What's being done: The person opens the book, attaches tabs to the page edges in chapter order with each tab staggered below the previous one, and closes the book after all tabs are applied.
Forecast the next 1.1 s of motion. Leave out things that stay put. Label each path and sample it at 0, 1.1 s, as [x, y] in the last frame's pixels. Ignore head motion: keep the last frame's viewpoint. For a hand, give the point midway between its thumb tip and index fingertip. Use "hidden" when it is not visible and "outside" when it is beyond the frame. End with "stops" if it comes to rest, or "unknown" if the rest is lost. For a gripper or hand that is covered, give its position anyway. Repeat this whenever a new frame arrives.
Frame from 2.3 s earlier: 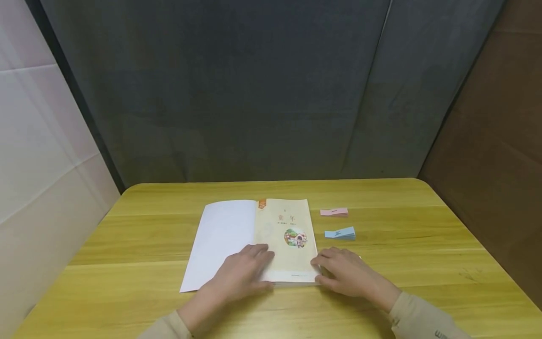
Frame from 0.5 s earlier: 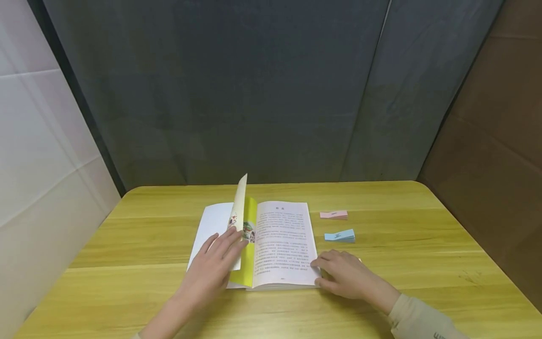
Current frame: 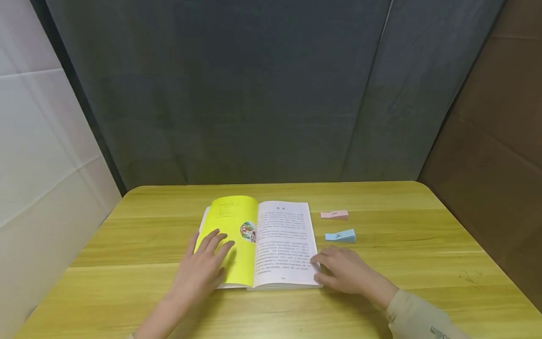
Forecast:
left hand: [217, 254] [261, 269]

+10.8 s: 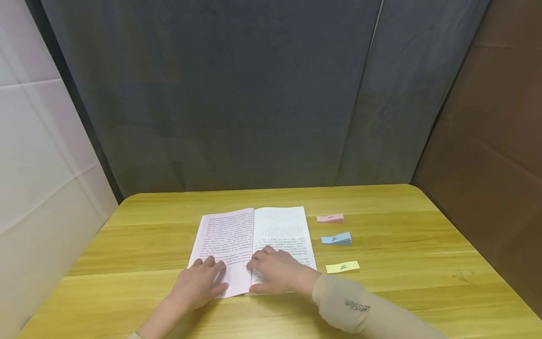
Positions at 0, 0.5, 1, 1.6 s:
left hand: [216, 276] [217, 274] [232, 264] [248, 256]
right hand: [239, 278] [256, 275] [273, 271] [288, 258]

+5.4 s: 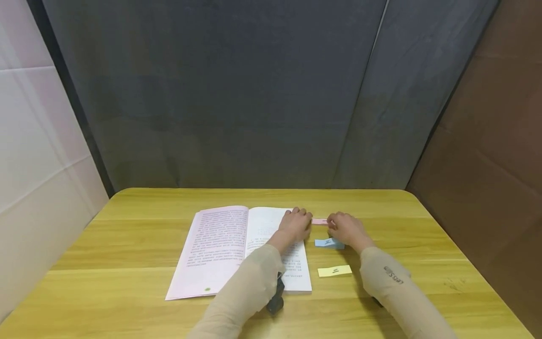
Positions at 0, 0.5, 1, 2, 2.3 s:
pink sticky tab pad: [324, 222] [323, 224] [323, 226] [317, 226] [312, 234]
left hand: [298, 222] [299, 224] [302, 226] [296, 226] [290, 234]
right hand: [316, 225] [316, 226] [316, 227] [308, 226] [303, 234]

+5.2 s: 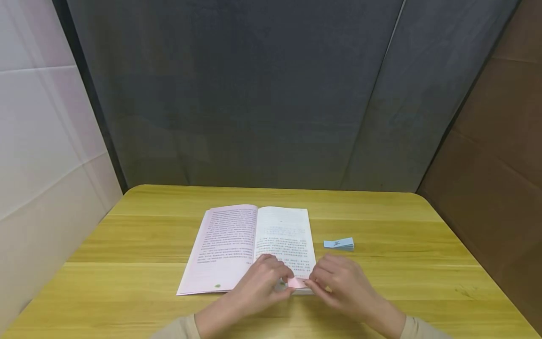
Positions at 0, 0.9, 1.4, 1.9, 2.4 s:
pink sticky tab pad: hidden [304, 287] [302, 290] [296, 314] [284, 321]
single pink sticky tab: hidden hidden hidden [308, 264] [315, 237]

